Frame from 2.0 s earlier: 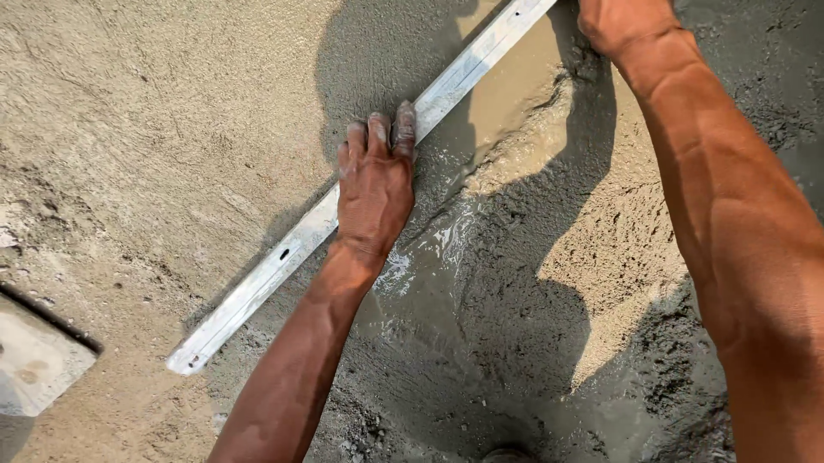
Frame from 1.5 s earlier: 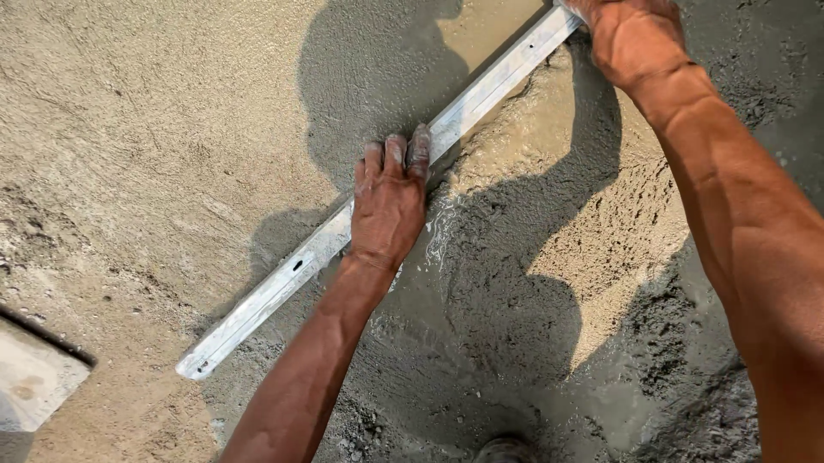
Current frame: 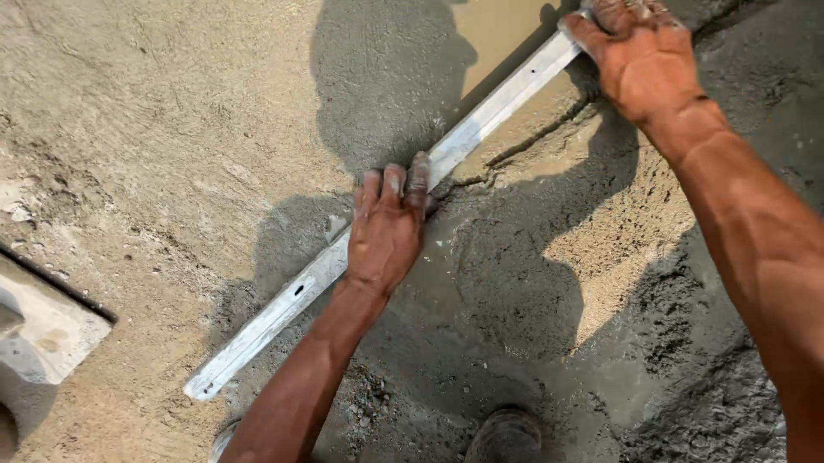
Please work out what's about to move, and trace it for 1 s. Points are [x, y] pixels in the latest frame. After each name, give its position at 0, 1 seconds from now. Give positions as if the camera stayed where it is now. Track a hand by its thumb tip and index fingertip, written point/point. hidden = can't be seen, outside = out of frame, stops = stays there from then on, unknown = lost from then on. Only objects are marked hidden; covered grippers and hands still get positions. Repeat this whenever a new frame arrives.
long aluminum screed bar: [440, 159] [476, 168]
left hand: [418, 202]/[420, 162] [414, 225]/[437, 175]

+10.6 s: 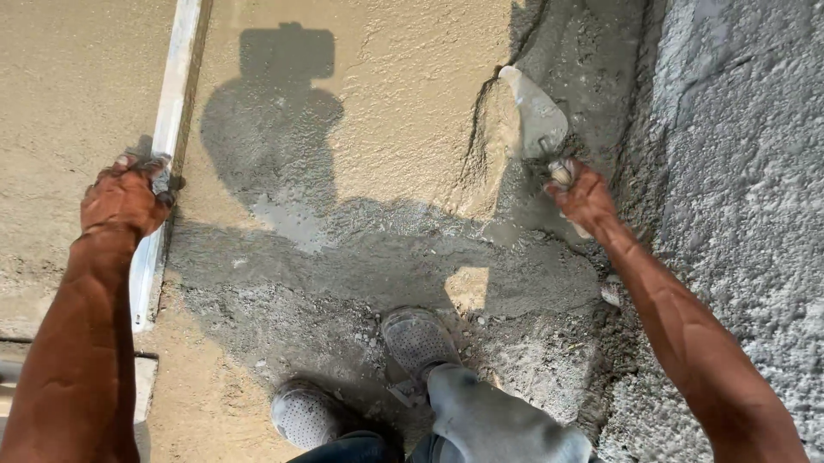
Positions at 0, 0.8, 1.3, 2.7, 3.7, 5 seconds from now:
long aluminum screed bar: [176, 84] [160, 152] [163, 145] [158, 82] [165, 62] [167, 22]
pointed trowel with wooden handle: [546, 135] [328, 188] [312, 203] [339, 170] [528, 139] hidden
left hand: [173, 198]/[146, 175] [164, 205]/[149, 181] [172, 198]/[147, 173] [169, 214]/[146, 192] [165, 141]/[144, 103] [190, 44]/[166, 6]
right hand: [563, 173]/[551, 156] [383, 234]/[376, 209] [365, 242]/[372, 217] [378, 193]/[381, 181] [554, 180]/[550, 174] unknown

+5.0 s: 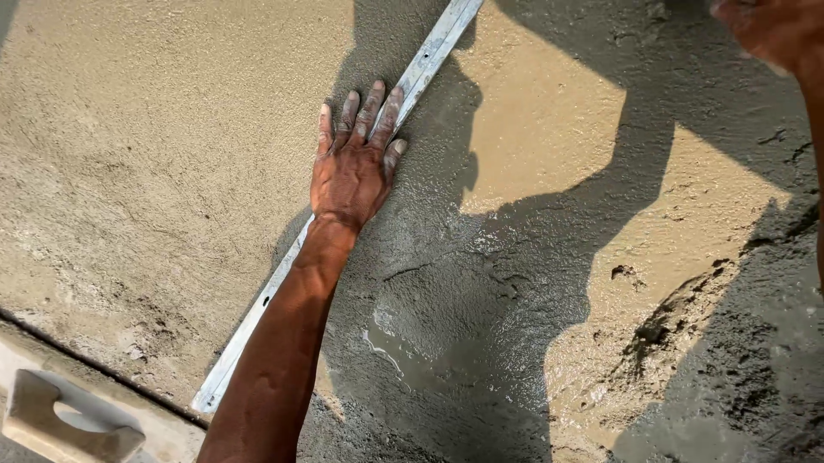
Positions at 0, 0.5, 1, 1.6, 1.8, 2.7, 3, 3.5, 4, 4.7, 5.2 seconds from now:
long aluminum screed bar: [393, 113] [402, 109] [412, 98] [401, 107] [398, 115] [401, 120] [394, 125] [397, 130] [403, 121] [408, 113] [420, 102]
pointed trowel with wooden handle: hidden hidden outside [730, 288] [690, 161] [762, 38] [643, 34] [610, 54] [758, 71] [631, 156] [757, 346]
left hand: [406, 144]/[398, 95] [410, 143]/[403, 93] [402, 146]/[399, 100] [401, 143]/[397, 95] [407, 147]/[401, 98] [414, 155]/[413, 104] [418, 154]/[417, 103] [421, 153]/[418, 101] [425, 152]/[422, 100] [431, 142]/[427, 90] [429, 144]/[426, 90]

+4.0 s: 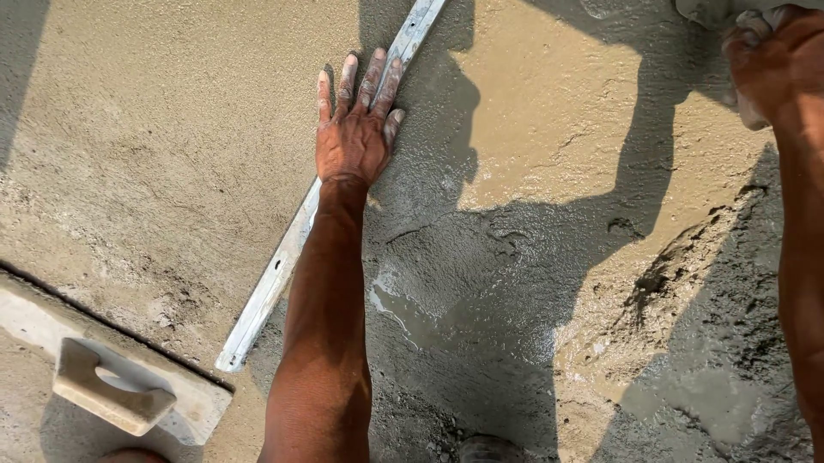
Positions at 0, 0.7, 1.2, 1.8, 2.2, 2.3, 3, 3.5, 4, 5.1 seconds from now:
long aluminum screed bar: [381, 85] [385, 77] [394, 65] [363, 106] [403, 68] [401, 61] [391, 63] [384, 70] [377, 84] [378, 90]
pointed trowel with wooden handle: [721, 13] [594, 100] [747, 290] [623, 185] outside outside [670, 222] [656, 95] [532, 180] [585, 106]
right hand: [703, 41]/[705, 40] [633, 164]/[632, 151] [779, 366]/[776, 344] [665, 295]/[652, 261] [791, 367]/[787, 369] [802, 368]/[803, 366] [685, 308]/[680, 285] [679, 173]/[676, 150] [572, 250]/[572, 223] [647, 170]/[680, 156]

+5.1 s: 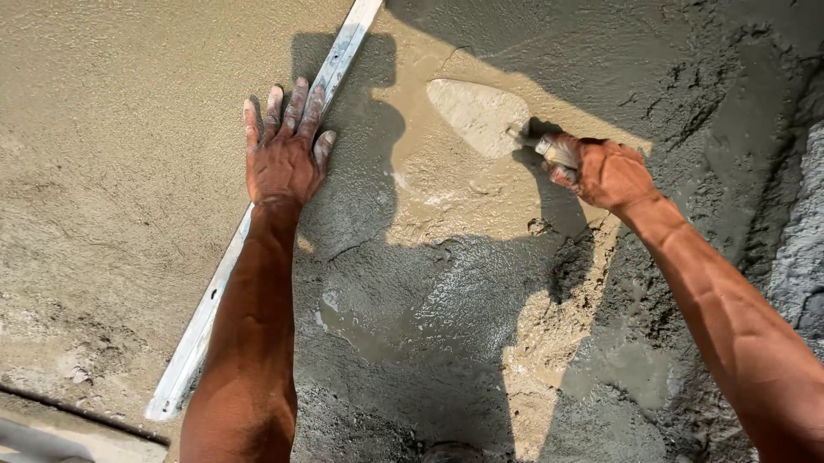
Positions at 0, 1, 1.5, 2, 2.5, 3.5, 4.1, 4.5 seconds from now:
long aluminum screed bar: [309, 116] [322, 100] [314, 108] [320, 114] [324, 114] [322, 108] [325, 103] [324, 101]
pointed trowel with wooden handle: [498, 125] [655, 287] [637, 28] [592, 23] [553, 18] [664, 52] [545, 35] [670, 58]
right hand: [554, 175]/[579, 163] [673, 327]/[671, 307] [661, 68]/[658, 66] unknown

